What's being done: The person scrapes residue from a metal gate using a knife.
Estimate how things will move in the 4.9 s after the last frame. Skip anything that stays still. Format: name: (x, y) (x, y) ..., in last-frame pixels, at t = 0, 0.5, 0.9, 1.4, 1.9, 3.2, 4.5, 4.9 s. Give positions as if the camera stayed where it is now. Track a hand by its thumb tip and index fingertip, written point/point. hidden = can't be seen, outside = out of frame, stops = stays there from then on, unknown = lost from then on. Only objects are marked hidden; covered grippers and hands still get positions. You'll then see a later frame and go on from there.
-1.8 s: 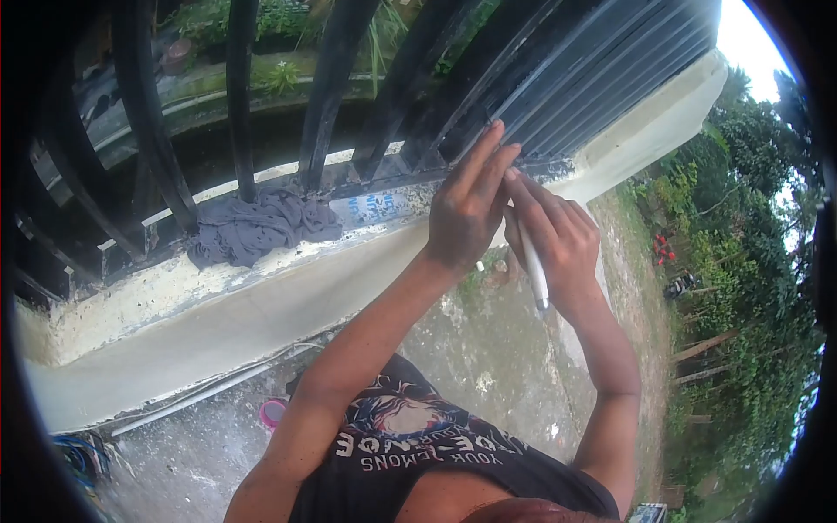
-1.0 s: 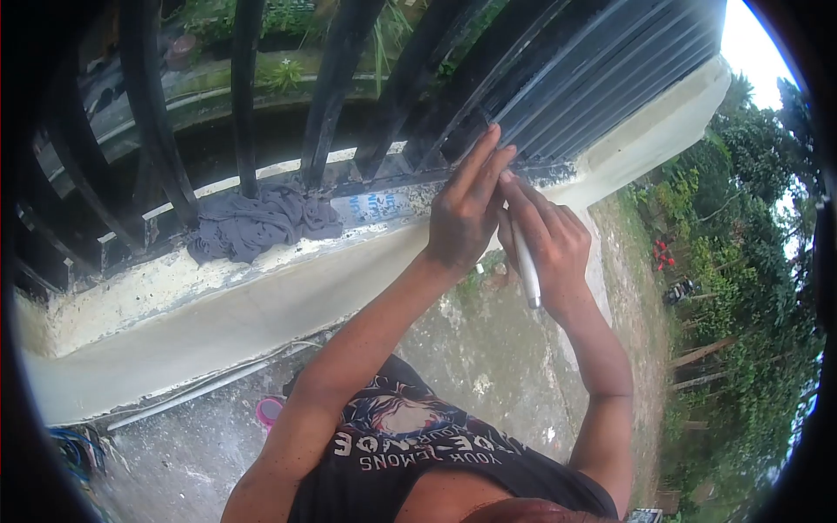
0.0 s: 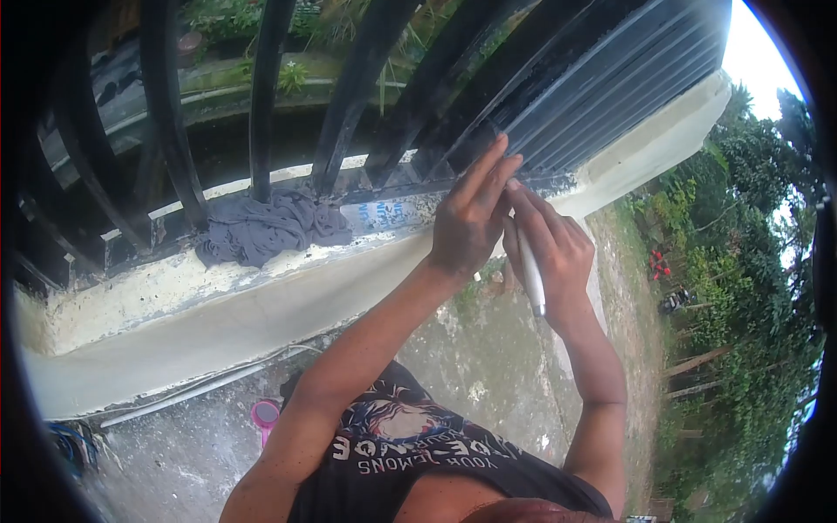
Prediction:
white-handled knife: (519, 230) (509, 237) (508, 236) (522, 225) (516, 233) (518, 221) (510, 227) (517, 214)

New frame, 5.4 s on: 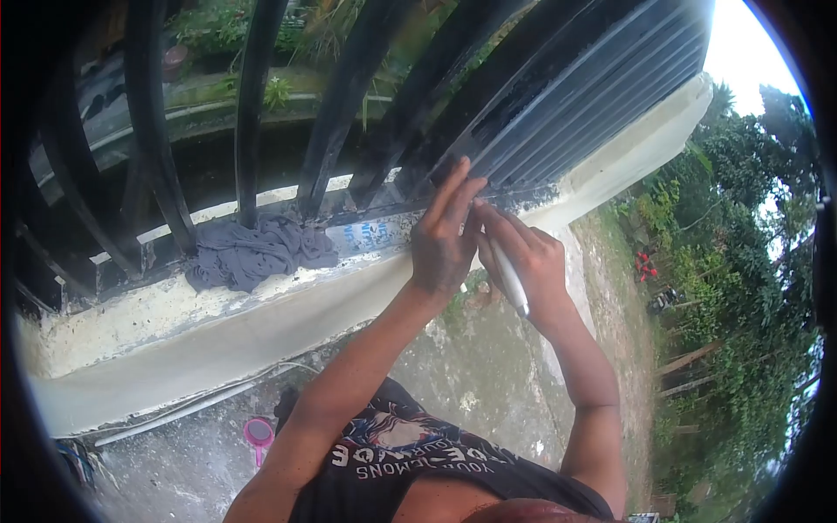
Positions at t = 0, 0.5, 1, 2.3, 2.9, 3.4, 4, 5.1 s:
white-handled knife: (490, 239) (490, 234) (485, 222) (506, 245) (497, 261) (501, 257) (495, 254) (486, 266)
left hand: (476, 208)/(481, 178) (480, 208)/(474, 162) (485, 203)/(466, 148) (500, 241)/(481, 174) (491, 253)/(471, 193) (491, 249)/(481, 185) (481, 252)/(470, 186) (490, 254)/(472, 194)
right hand: (477, 243)/(480, 210) (479, 235)/(478, 197) (474, 223)/(479, 180) (491, 241)/(492, 209) (485, 258)/(484, 226) (487, 252)/(491, 219) (478, 253)/(479, 222) (485, 270)/(486, 232)

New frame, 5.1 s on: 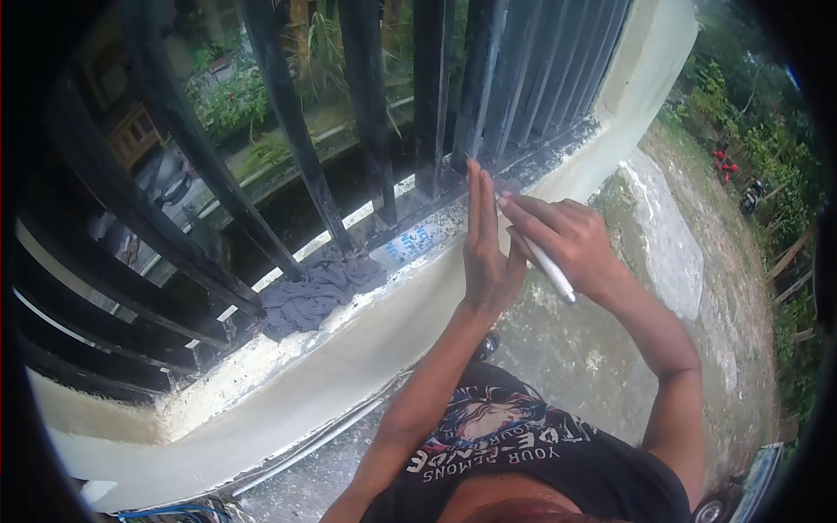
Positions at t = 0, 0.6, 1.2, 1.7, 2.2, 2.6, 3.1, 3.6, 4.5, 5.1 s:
white-handled knife: (522, 235) (524, 237) (525, 241) (536, 235) (547, 210) (542, 208) (539, 218) (532, 225) (546, 265) (555, 254)
left hand: (525, 221)/(481, 170) (530, 225)/(487, 172) (522, 228)/(487, 179) (524, 224)/(496, 169) (531, 215)/(507, 164) unknown
right hand: (523, 240)/(506, 204) (527, 242)/(511, 206) (525, 243)/(509, 208) (527, 237)/(515, 203) (542, 217)/(530, 192) (539, 212)/(527, 186) (534, 223)/(519, 199) (530, 234)/(517, 210) (552, 288)/(558, 259) (546, 276)/(557, 229)

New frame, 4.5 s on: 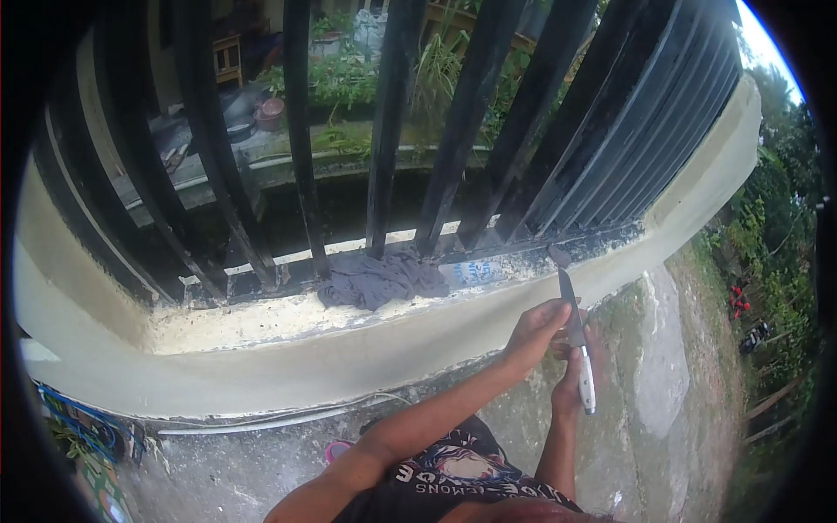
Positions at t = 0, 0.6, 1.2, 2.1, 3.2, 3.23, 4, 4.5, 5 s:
white-handled knife: (575, 329) (588, 321) (583, 280) (581, 307) (573, 294) (572, 294) (565, 295) stops
left hand: (566, 305)/(578, 304) (575, 281)/(581, 282) (567, 258)/(569, 257) (563, 296)/(572, 259) (549, 284)/(556, 246) (547, 290)/(554, 247) (549, 306)/(557, 253) (552, 310)/(556, 255) (548, 313)/(548, 260)
right hand: (576, 349)/(585, 328) (578, 336)/(594, 302) (582, 284)/(583, 255) (572, 298)/(577, 273) (564, 281)/(563, 254) (562, 283)/(561, 256) (561, 292)/(564, 261) (559, 296)/(562, 263) (550, 296)/(556, 265)

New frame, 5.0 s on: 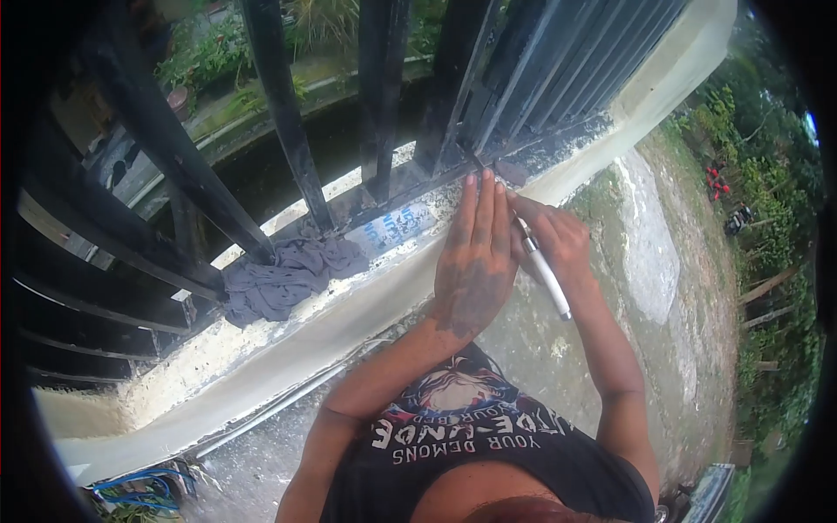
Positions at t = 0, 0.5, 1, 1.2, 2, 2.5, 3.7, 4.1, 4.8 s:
white-handled knife: (523, 233) (538, 224) (546, 217) (543, 218) (521, 239) (526, 233) (531, 218) (534, 215) (530, 223)
left hand: (509, 250)/(494, 188) (529, 246)/(500, 174) (541, 237)/(502, 157) (534, 230)/(495, 154) (522, 249)/(474, 174) (527, 246)/(476, 167) (537, 246)/(481, 148) (546, 253)/(485, 144) (540, 260)/(485, 159)
right hand: (506, 232)/(505, 195) (522, 213)/(511, 176) (531, 204)/(515, 158) (529, 205)/(513, 162) (513, 230)/(496, 185) (514, 222)/(496, 177) (516, 199)/(508, 178) (515, 205)/(505, 171) (516, 217)/(507, 191)

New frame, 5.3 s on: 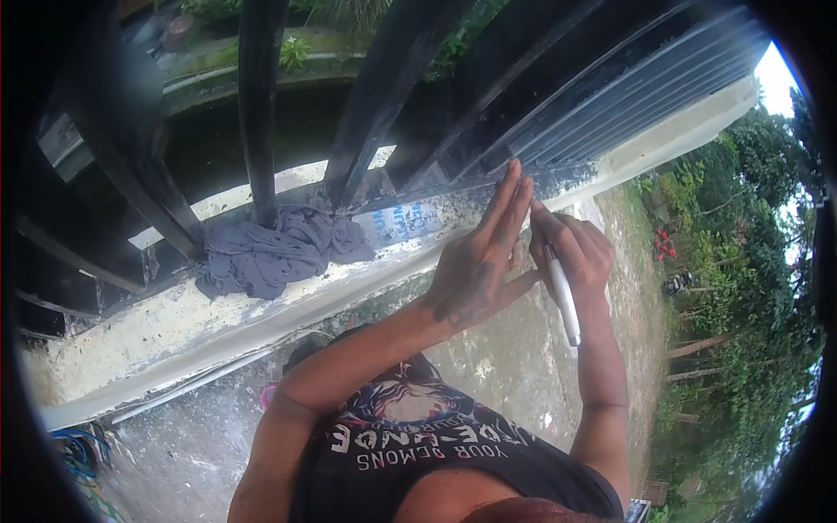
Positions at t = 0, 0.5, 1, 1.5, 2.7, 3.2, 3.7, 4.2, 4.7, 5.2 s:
white-handled knife: (547, 248) (536, 253) (527, 254) (544, 254) (544, 245) (551, 244) (536, 261) (538, 253) (531, 243) (541, 238)
left hand: (534, 277)/(525, 175) (531, 278)/(522, 184) (521, 282)/(507, 186) (532, 282)/(525, 182) (539, 268)/(531, 192) (541, 260)/(533, 193) (530, 274)/(515, 197) (539, 266)/(522, 185) (527, 259)/(510, 178) (531, 266)/(516, 169)
right hand: (533, 234)/(535, 204) (525, 242)/(530, 216) (516, 246)/(519, 219) (530, 234)/(534, 218) (525, 228)/(529, 214) (531, 239)/(540, 220) (515, 260)/(518, 231) (522, 239)/(530, 215) (515, 230)/(523, 200) (523, 219)/(536, 191)

